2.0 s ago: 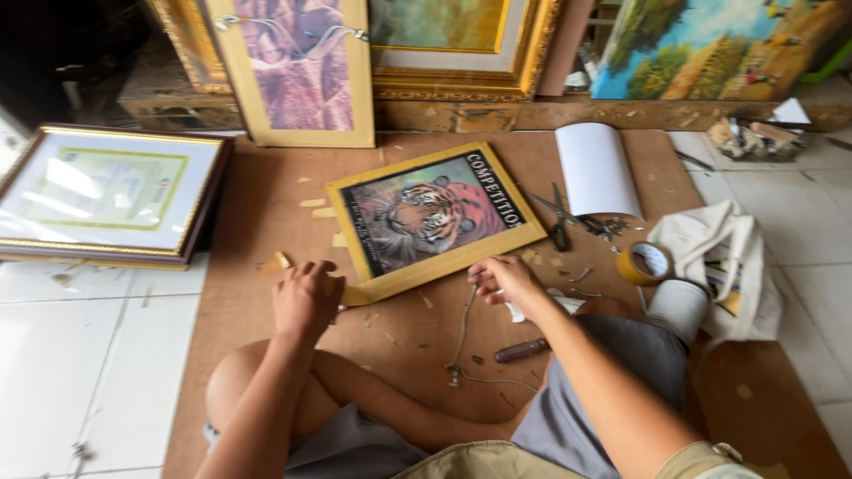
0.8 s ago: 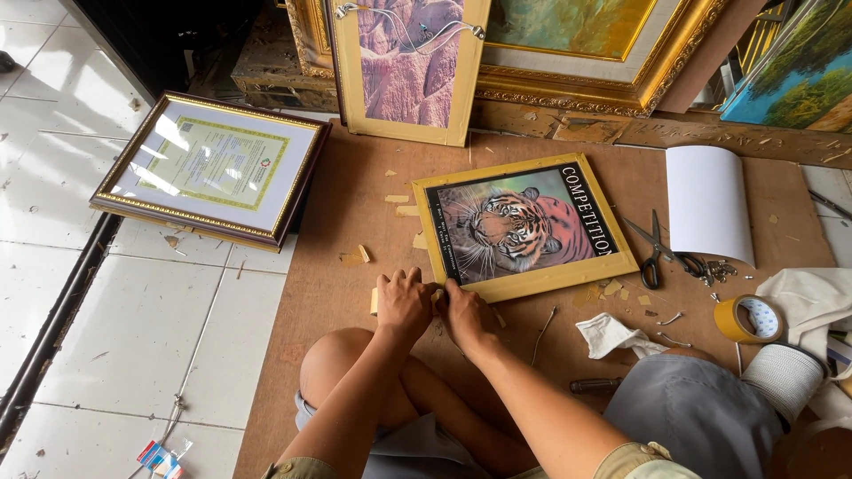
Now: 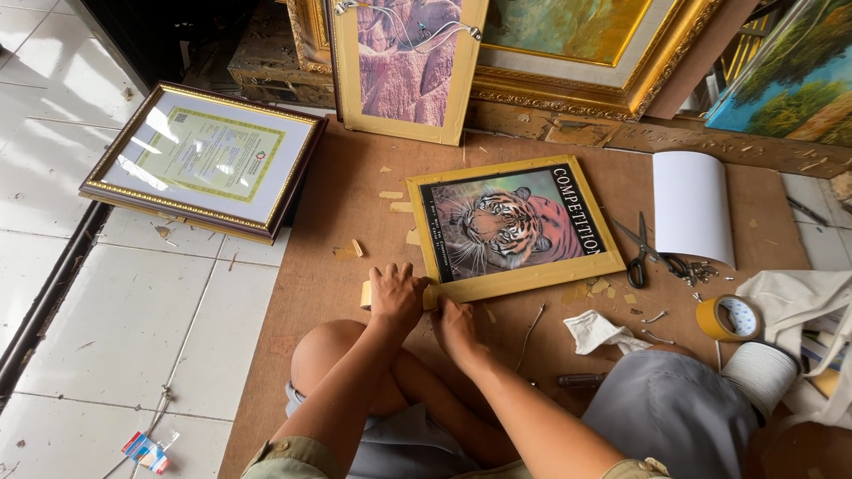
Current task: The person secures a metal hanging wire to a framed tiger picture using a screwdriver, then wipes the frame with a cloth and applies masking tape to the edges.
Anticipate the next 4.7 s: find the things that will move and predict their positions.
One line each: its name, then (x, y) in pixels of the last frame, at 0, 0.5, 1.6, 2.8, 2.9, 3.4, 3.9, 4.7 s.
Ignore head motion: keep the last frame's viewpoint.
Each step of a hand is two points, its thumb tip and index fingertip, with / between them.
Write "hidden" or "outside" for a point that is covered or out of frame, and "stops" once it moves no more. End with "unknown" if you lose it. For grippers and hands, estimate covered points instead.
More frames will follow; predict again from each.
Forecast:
framed tiger picture: (513, 230) (513, 230) (524, 235) (530, 214) (526, 229) (524, 218) (537, 226) (537, 226)
tan tape roll with red core: (370, 295) hidden (510, 353) stops
left hand: (414, 288)/(425, 293) (438, 298)/(441, 278) (447, 279)/(435, 296) (405, 225)/(384, 251) (405, 263)/(399, 269) (427, 256)/(413, 258) (391, 367)/(384, 349) (421, 339)/(382, 331)
right hand: (441, 303)/(436, 309) (480, 328)/(483, 329) (540, 291)/(539, 276) (628, 174)/(625, 200) (613, 195)/(612, 213) (603, 198)/(603, 209) (668, 359)/(670, 345) (640, 359)/(648, 366)

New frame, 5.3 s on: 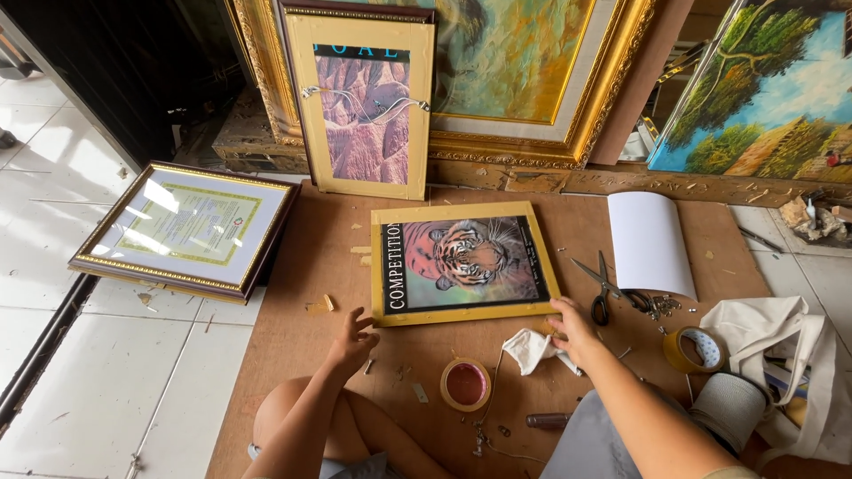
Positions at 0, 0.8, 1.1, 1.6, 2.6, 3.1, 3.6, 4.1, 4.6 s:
tan tape roll with red core: (465, 383) (465, 363) (468, 353) (477, 359) (453, 352) (356, 333) (359, 329) (362, 324) (364, 324)
left hand: (380, 337)/(362, 309) (472, 391)/(469, 380) (462, 388)/(474, 348) (470, 382)/(473, 370) (462, 393)/(458, 353) (383, 337)/(366, 313) (395, 317)/(376, 304) (393, 313)/(378, 303) (389, 312)/(376, 304)
right hand: (550, 296)/(562, 298) (485, 357)/(480, 330) (475, 381)/(488, 321) (491, 348)/(477, 347) (480, 362)/(477, 340) (542, 293)/(550, 282) (562, 288)/(566, 291) stops

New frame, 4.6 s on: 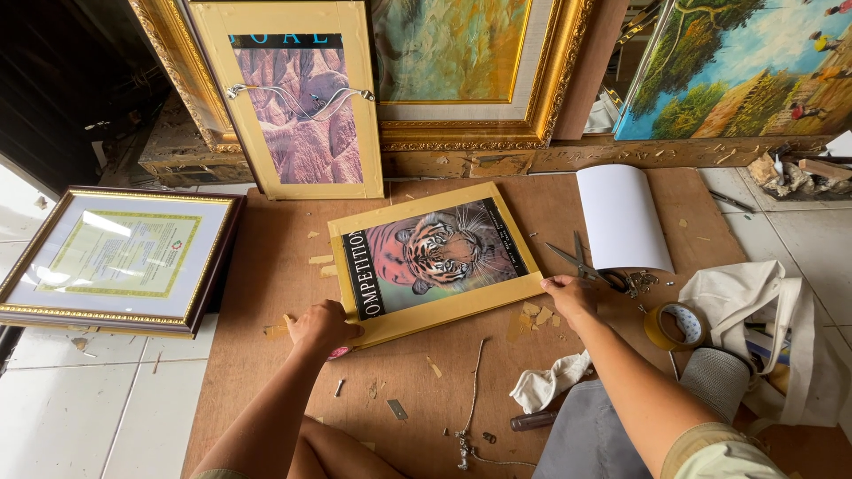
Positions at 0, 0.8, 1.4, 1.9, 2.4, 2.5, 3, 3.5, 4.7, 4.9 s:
tan tape roll with red core: (334, 346) (337, 348) (337, 347) (302, 349) (304, 352) (306, 351) stops
small white cloth: (546, 383) (546, 383) (546, 383) (546, 383) (516, 393) (517, 355) (423, 325) (516, 286) (476, 303) (420, 320)
left hand: (361, 330)/(346, 322) (360, 331)/(346, 321) (362, 332)/(348, 322) (355, 333)/(339, 322) (344, 330)/(339, 324) (343, 328)/(340, 323) (345, 330)/(343, 325) (347, 326)/(344, 325) stops
right hand: (539, 282)/(542, 284) (542, 286)/(553, 280) (538, 274)/(549, 272) (509, 359)/(515, 340) (521, 379)/(522, 370) (516, 343)/(518, 331) (444, 344)/(438, 323) (528, 310)/(526, 285) (492, 337)/(483, 299) (439, 352)/(428, 317)

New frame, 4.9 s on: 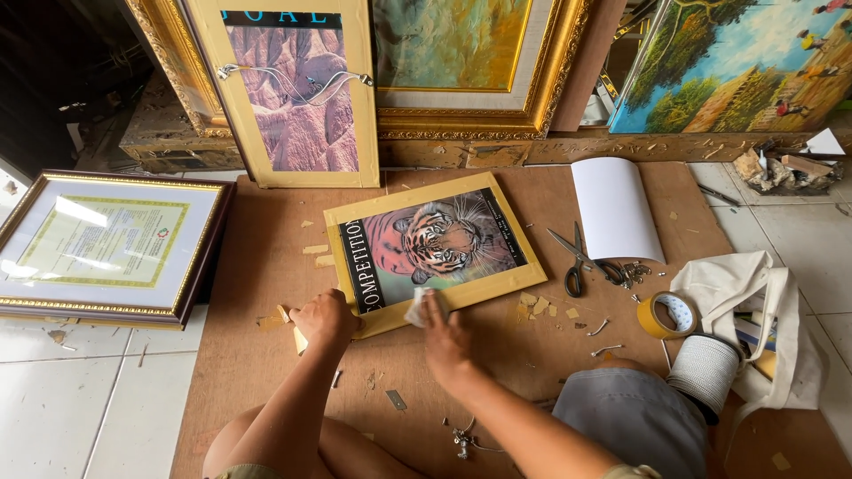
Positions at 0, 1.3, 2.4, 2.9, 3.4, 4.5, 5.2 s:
tan tape roll with red core: (306, 338) (335, 341) (326, 348) (339, 347) (346, 353) stops
small white cloth: (419, 309) (389, 311) (375, 330) (415, 351) (441, 378) stops
small metal cutter blade: (395, 399) (395, 399) (395, 399) (395, 399) (390, 395) (380, 327) (378, 325)
left hand: (349, 315)/(345, 313) (362, 325)/(358, 313) (372, 335)/(377, 324) (369, 339)/(377, 324) (368, 342)/(368, 316) (365, 340)/(382, 306) (367, 337)/(380, 312)
right hand: (437, 341)/(425, 307) (403, 348)/(383, 311) (415, 366)/(382, 335) (440, 376)/(427, 356) (392, 403)/(390, 380) (377, 330)/(385, 334) (380, 332)/(383, 336)

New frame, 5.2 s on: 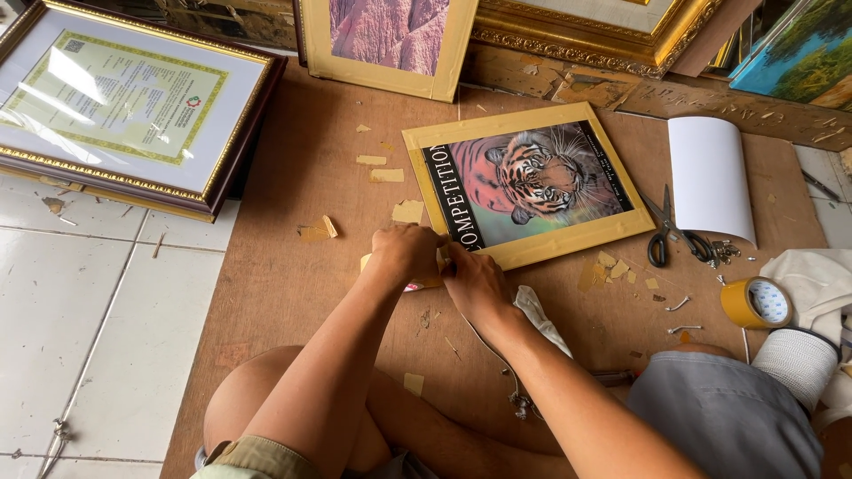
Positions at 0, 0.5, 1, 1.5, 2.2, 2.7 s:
framed tiger picture: (524, 186) (524, 186) (526, 188) (562, 186) (534, 188) (529, 191)
tan tape roll with red core: (403, 277) (405, 278) (410, 221) (368, 168) (428, 186) (503, 230)
small metal cutter blade: (443, 258) (461, 313) (469, 321) stops
left hand: (432, 269)/(445, 244) (435, 278)/(437, 230) (460, 265)/(483, 221) (363, 145)/(341, 132) (445, 185)/(424, 154) (521, 246)/(508, 196)
right hand: (450, 265)/(451, 271) (462, 320)/(474, 330) (495, 255)/(484, 270) (539, 230)/(535, 234) (601, 233)/(587, 242) (597, 241)/(614, 231)

